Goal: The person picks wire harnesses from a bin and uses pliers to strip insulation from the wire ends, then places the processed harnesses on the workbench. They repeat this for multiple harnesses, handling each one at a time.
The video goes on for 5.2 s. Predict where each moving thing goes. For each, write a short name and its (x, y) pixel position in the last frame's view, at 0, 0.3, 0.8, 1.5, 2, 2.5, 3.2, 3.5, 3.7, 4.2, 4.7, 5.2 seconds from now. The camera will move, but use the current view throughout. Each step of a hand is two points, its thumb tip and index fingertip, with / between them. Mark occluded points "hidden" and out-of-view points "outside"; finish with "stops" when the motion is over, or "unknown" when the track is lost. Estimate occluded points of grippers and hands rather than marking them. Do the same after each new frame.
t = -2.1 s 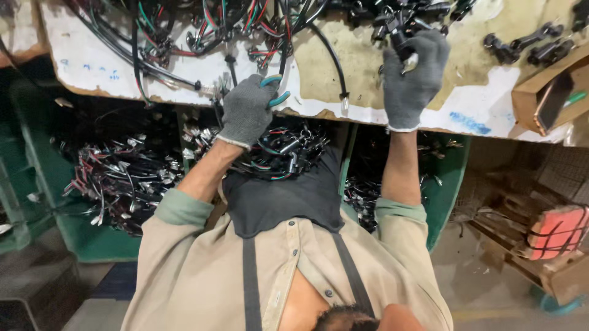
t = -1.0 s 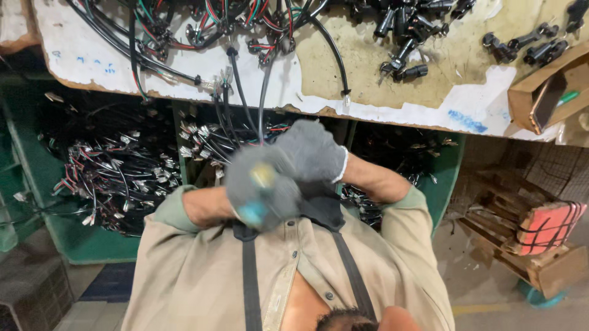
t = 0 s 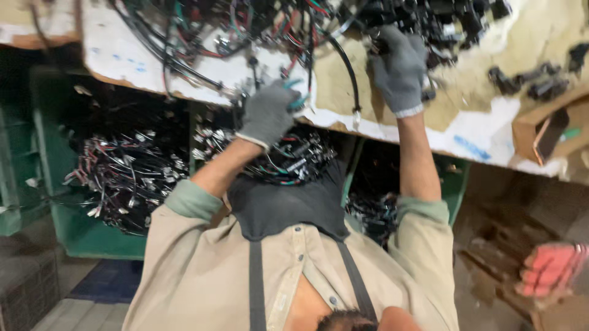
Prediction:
teal-handled pliers: (294, 94) (312, 85) (282, 106) (302, 121) (314, 200) (277, 72) (238, 70) (265, 109) (295, 124) (264, 185) (302, 38) (293, 91)
black wire harness: (310, 60) (313, 41) (315, 88) (327, 91) (259, 128) hidden hidden hidden hidden hidden hidden hidden
black wire harness: hidden hidden hidden hidden hidden (312, 43) (311, 71) (320, 102) (337, 105) (298, 124) hidden hidden
black ignition switch barrel: (377, 44) (423, 56) (333, 136) (330, 138) hidden hidden hidden hidden hidden hidden hidden hidden
black ignition switch barrel: hidden hidden hidden hidden hidden hidden (335, 113) (324, 139) (325, 153) hidden hidden hidden
left hand: (297, 105)/(298, 99) (313, 109)/(307, 98) (307, 132)/(308, 107) (315, 134)/(322, 116) (323, 189)/(329, 182) (283, 90)/(274, 85) (276, 107)/(281, 93) (298, 135)/(304, 119) (317, 146)/(324, 128) (316, 193)/(316, 190) (313, 54)/(298, 48) (296, 107)/(292, 97)
right hand: (376, 57)/(384, 36) (459, 52)/(447, 35) (329, 137)/(333, 125) (305, 157)/(307, 129) (286, 192)/(286, 172) (343, 29)/(344, 7) (324, 115)/(333, 101) (308, 143)/(317, 125) (301, 175)/(307, 131) (287, 181)/(292, 161) (286, 184)/(289, 159) (388, 52)/(402, 60)

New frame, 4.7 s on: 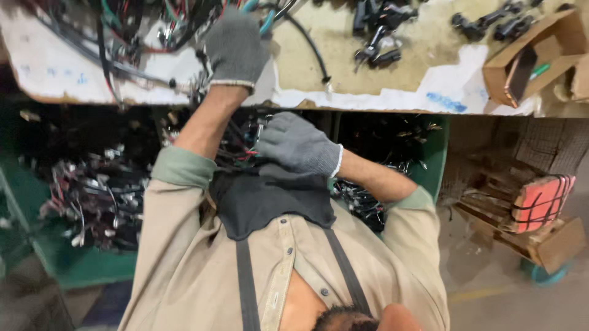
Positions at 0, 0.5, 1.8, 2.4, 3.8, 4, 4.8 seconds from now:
teal-handled pliers: (258, 16) (260, 75) (241, 102) (258, 48) (271, 78) (246, 56) (227, 153)
black wire harness: hidden (246, 32) (278, 72) (240, 154) hidden hidden hidden
black wire harness: hidden hidden hidden hidden (247, 41) (258, 40) (248, 99)
black ignition switch barrel: hidden (364, 14) (291, 125) hidden hidden hidden hidden
left hand: (272, 32)/(256, 28) (266, 91)/(260, 81) (261, 117)/(262, 88) (270, 67)/(268, 62) (262, 88)/(268, 83) (270, 82)/(272, 73) (289, 168)/(288, 156)
right hand: (268, 172)/(266, 147) (350, 19)/(366, 25) (271, 145)/(280, 116) (271, 189)/(257, 152) (281, 111)/(296, 102) (279, 116)/(296, 104) (270, 161)/(270, 142)

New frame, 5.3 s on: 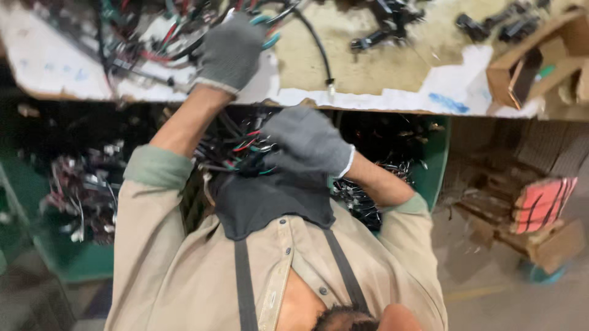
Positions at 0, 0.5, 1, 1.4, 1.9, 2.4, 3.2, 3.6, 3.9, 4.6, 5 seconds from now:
teal-handled pliers: (264, 32) (270, 74) (233, 41) (211, 82) (270, 108) (320, 213) (159, 42) (240, 79) (256, 82) (262, 110) (264, 114)
black wire harness: hidden (294, 39) (260, 45) (237, 77) (281, 70) (250, 115) hidden hidden hidden hidden hidden
black wire harness: hidden hidden hidden hidden hidden hidden (231, 40) (255, 38) (261, 28) (284, 76) (288, 71)
black ignition switch barrel: hidden (379, 37) (336, 103) (315, 126) hidden hidden hidden hidden hidden hidden hidden
left hand: (262, 42)/(260, 38) (268, 94)/(260, 86) (262, 77)/(256, 76) (255, 109)/(251, 108) (287, 131)/(279, 118) (314, 166)/(310, 155) (190, 68)/(177, 65) (239, 87)/(242, 77) (251, 84)/(244, 85) (284, 117)/(289, 85) (283, 121)/(291, 95)
right hand: (274, 156)/(275, 125) (368, 37)/(382, 42) (324, 97)/(334, 92) (308, 122)/(311, 120) (275, 151)/(282, 118) (272, 175)/(262, 146) (246, 181)/(229, 161) (323, 2)/outside unknown

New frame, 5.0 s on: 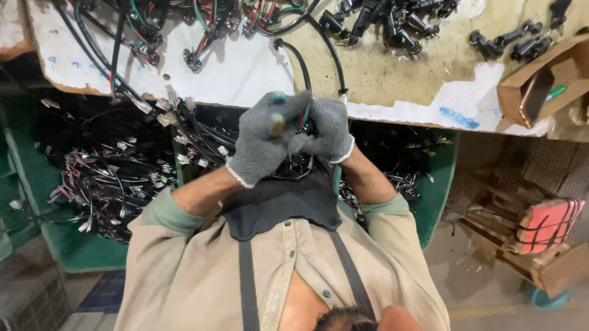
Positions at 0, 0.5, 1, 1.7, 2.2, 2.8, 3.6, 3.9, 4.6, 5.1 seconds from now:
teal-handled pliers: (277, 113) (247, 156) (192, 50) (221, 11) (233, 68) (258, 58) (203, 112) (264, 210) (249, 75) (262, 72)
black wire harness: (305, 72) (263, 104) (226, 123) (219, 76) stops
black wire harness: hidden hidden hidden hidden hidden (264, 42) (317, 92) (287, 116) hidden hidden
black ignition switch barrel: hidden hidden hidden (329, 74) (247, 147) (302, 132) (299, 138) hidden hidden hidden
black ignition switch barrel: hidden hidden hidden hidden hidden hidden hidden hidden (366, 26) (345, 77)
left hand: (295, 121)/(305, 96) (291, 157)/(295, 138) (216, 59)/(196, 53) (253, 26)/(241, 27) (244, 67)/(238, 68) (260, 76)/(258, 71) (254, 132)/(258, 114) (311, 193)/(316, 180) (260, 80)/(258, 79) (263, 77)/(262, 67)
right hand: (287, 149)/(298, 117) (284, 153)/(272, 127) (285, 163)/(282, 134) (308, 81)/(319, 68) (249, 163)/(254, 146) (287, 134)/(293, 112) (276, 157)/(282, 130) (271, 166)/(268, 151) (355, 22)/(372, 29) (361, 68)/(355, 55)

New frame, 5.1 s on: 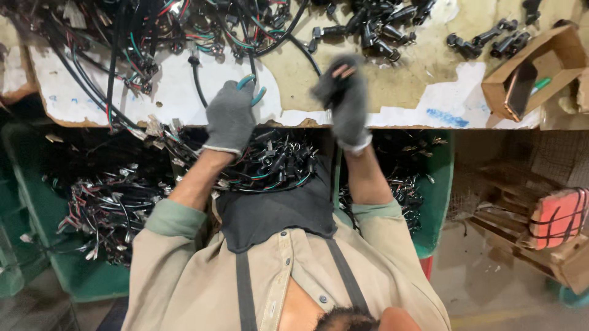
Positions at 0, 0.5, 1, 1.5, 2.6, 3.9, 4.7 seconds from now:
teal-handled pliers: (251, 90) (240, 131) (269, 212) (215, 13) (246, 90) (246, 34) (235, 89)
black wire harness: (252, 60) (267, 89) (265, 123) hidden hidden hidden hidden
black wire harness: hidden hidden hidden hidden (241, 50) (235, 156) hidden
black ignition switch barrel: (329, 87) (280, 141) hidden hidden hidden hidden hidden
left hand: (253, 95)/(251, 85) (268, 138)/(274, 121) (304, 188)/(304, 191) (243, 18)/(225, 32) (251, 98)/(254, 91) (252, 44)/(243, 46) (244, 99)/(243, 86)
right hand: (344, 78)/(337, 66) (261, 165)/(260, 127) (272, 178)/(268, 161) (285, 118)/(288, 101) (299, 111)/(310, 101) (278, 175)/(273, 153) (380, 64)/(370, 55)

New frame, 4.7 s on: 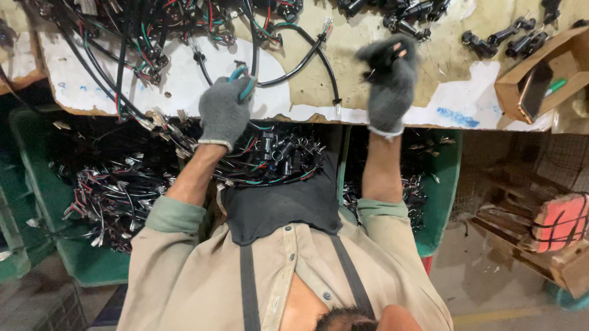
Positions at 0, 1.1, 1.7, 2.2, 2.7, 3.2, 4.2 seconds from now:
teal-handled pliers: (242, 82) (299, 250) (250, 77) (261, 89) (287, 116) (293, 251) (245, 70)
black wire harness: (255, 41) (248, 130) hidden hidden hidden hidden hidden
black wire harness: (296, 70) (296, 70) (305, 68) (309, 74) (311, 98) (252, 139) hidden
black ignition switch barrel: hidden (396, 55) (394, 46) (331, 115) (311, 137) hidden hidden
left hand: (251, 93)/(250, 79) (305, 194)/(310, 184) (257, 87)/(258, 88) (267, 103)/(272, 92) (293, 130)/(295, 112) (308, 185)/(309, 187) (253, 79)/(250, 77)
right hand: (391, 61)/(381, 51) (279, 172)/(276, 159) (382, 52)/(395, 34) (320, 107)/(330, 103) (288, 158)/(301, 120) (280, 170)/(273, 154) unknown

